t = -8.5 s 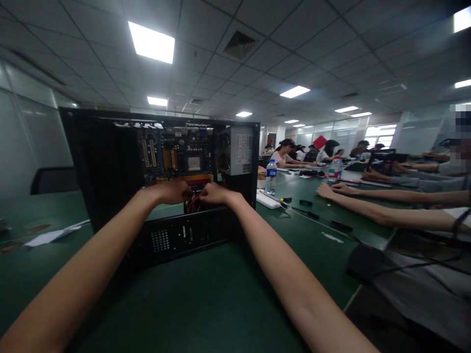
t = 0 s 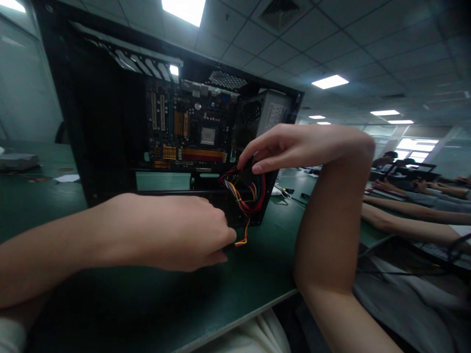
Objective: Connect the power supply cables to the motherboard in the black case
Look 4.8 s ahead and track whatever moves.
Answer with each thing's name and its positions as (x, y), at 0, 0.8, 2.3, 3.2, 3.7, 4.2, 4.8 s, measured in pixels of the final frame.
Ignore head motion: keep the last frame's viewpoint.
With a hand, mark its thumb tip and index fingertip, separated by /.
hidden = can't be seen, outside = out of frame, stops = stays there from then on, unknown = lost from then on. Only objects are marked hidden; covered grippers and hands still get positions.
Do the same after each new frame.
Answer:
multicolored power cable bundle with black connector: (247, 193) (246, 194) (243, 195) (236, 184) (227, 179) (208, 170) (202, 175)
right hand: (252, 175)/(237, 171) (250, 175)/(236, 171) (248, 171)/(232, 174) (241, 157)/(227, 160) (238, 154)/(227, 154) (212, 164)/(211, 160) (209, 176)/(202, 170)

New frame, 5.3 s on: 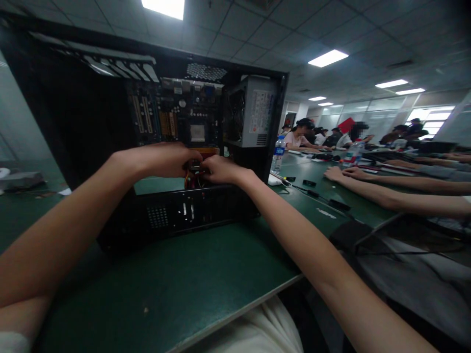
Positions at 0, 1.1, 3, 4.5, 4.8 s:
right hand: (205, 176)/(202, 176) (211, 171)/(208, 170) (211, 178)/(210, 176) (211, 178)/(211, 177) (209, 163)/(208, 165)

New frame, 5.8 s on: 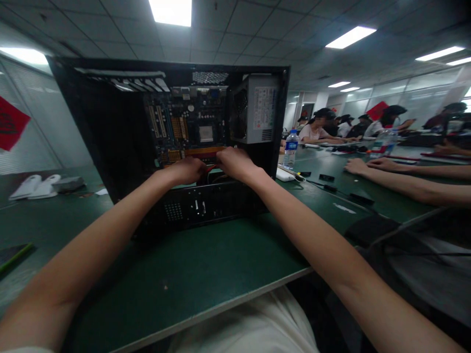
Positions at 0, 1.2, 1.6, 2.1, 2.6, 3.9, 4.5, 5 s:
left hand: (202, 174)/(205, 179) (207, 184)/(205, 189) (211, 185)/(204, 189) (211, 184)/(198, 190) (212, 185)/(201, 187) (212, 173)/(202, 179) (202, 167)/(202, 169) (202, 168)/(202, 169)
right hand: (218, 164)/(220, 164) (212, 167)/(211, 166) (214, 170)/(212, 166) (213, 169)/(212, 164) (214, 169)/(210, 166) (213, 169)/(216, 164) (218, 169)/(219, 168) (218, 167)/(218, 168)

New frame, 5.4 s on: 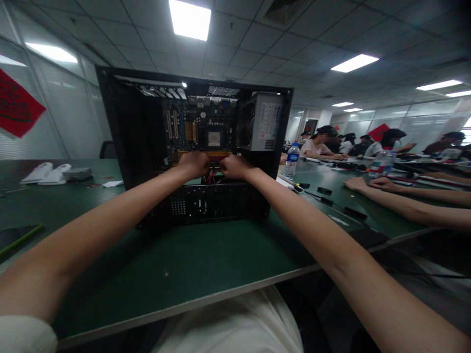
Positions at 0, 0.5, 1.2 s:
left hand: (208, 169)/(207, 169) (214, 175)/(211, 173) (217, 186)/(215, 187)
right hand: (223, 170)/(222, 171) (215, 165)/(208, 157) unknown

